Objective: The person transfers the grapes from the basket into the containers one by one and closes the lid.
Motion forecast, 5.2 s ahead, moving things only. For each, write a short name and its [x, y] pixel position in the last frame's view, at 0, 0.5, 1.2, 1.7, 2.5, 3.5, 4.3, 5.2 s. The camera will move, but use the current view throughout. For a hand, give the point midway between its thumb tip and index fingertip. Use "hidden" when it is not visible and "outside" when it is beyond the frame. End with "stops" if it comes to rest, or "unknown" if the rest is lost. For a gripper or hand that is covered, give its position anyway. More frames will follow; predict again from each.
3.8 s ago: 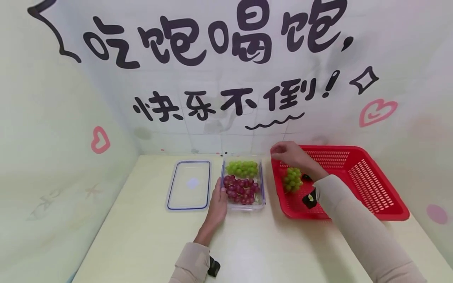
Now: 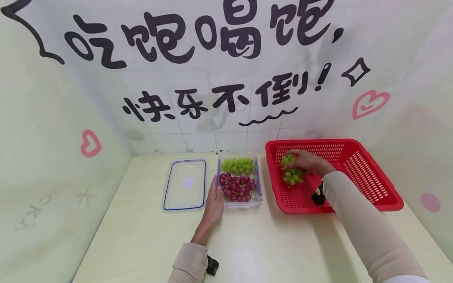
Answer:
green grape bunch: [291, 171] [291, 168] [289, 167] [290, 165] [283, 161] [272, 158] [257, 163] [245, 171]
right hand: [276, 162] [277, 159] [274, 159] [276, 157] [271, 152] [260, 146] [244, 152] [233, 161]

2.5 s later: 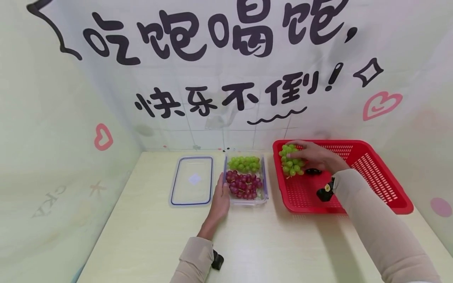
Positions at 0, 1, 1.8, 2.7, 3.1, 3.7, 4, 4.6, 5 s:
green grape bunch: [291, 160] [280, 156] [264, 161] [252, 169] stops
right hand: [279, 151] [268, 144] [252, 150] [241, 159] [238, 159] [240, 158] [244, 157] [247, 160] [247, 161]

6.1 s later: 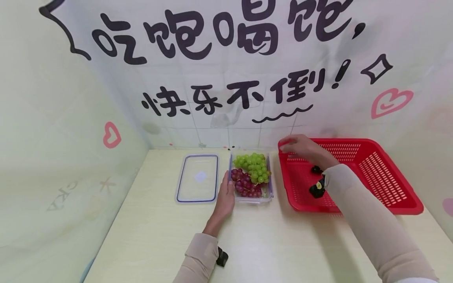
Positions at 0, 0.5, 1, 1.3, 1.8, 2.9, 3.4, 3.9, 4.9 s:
small black grape bunch: [318, 170] [318, 170] [318, 170] [318, 170] [319, 168] [319, 170] [318, 166] [314, 159] [300, 151]
right hand: [274, 147] [299, 147] [312, 155] [312, 158] [308, 162] [306, 169] [307, 163] [302, 158] [291, 149]

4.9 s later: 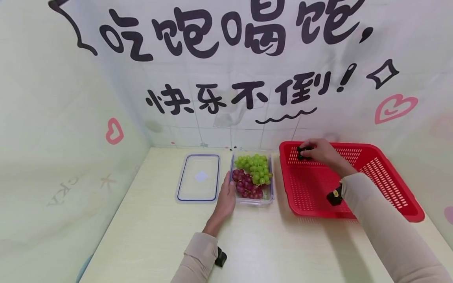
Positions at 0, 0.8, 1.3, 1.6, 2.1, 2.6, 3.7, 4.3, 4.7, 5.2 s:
small black grape bunch: [304, 153] [277, 145] [262, 149] [256, 151] [249, 154] [244, 157] [243, 161] stops
right hand: [293, 151] [266, 145] [252, 150] [246, 151] [239, 155] [234, 157] [234, 156] [241, 152] [251, 151] [255, 158]

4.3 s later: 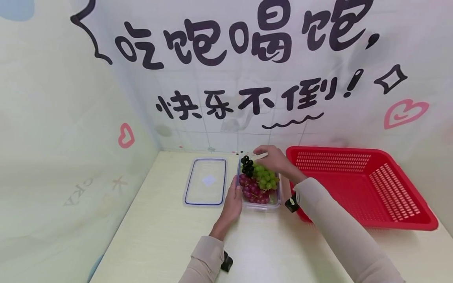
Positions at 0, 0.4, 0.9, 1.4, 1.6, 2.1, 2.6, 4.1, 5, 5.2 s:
clear lid with blue rim: [206, 182] [206, 182] [206, 182] [206, 182] [206, 182] [206, 182] [206, 182] [205, 183] [196, 184] [193, 185]
left hand: [231, 180] [230, 180] [231, 179] [229, 180] [229, 181] [225, 183] [199, 173] [182, 182] [173, 182] [171, 183]
right hand: [248, 157] [258, 156] [262, 162] [268, 169] [268, 169] [266, 168] [232, 173] [214, 179] [209, 179] [207, 179]

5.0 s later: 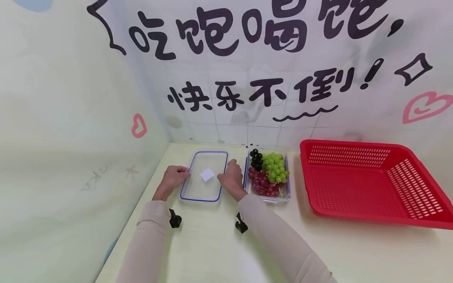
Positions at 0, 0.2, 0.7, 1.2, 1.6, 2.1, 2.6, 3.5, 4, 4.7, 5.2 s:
clear lid with blue rim: [205, 175] [203, 176] [210, 169] [224, 161] [240, 155] [250, 146] [253, 137] [269, 138] [269, 148] [268, 151] [268, 162]
left hand: [183, 173] [181, 173] [187, 167] [200, 159] [213, 153] [223, 146] [224, 141] [239, 139] [241, 144] [240, 151] [244, 155]
right hand: [218, 170] [217, 170] [225, 163] [239, 153] [252, 152] [265, 145] [272, 139] [283, 142] [284, 147] [278, 152] [280, 161]

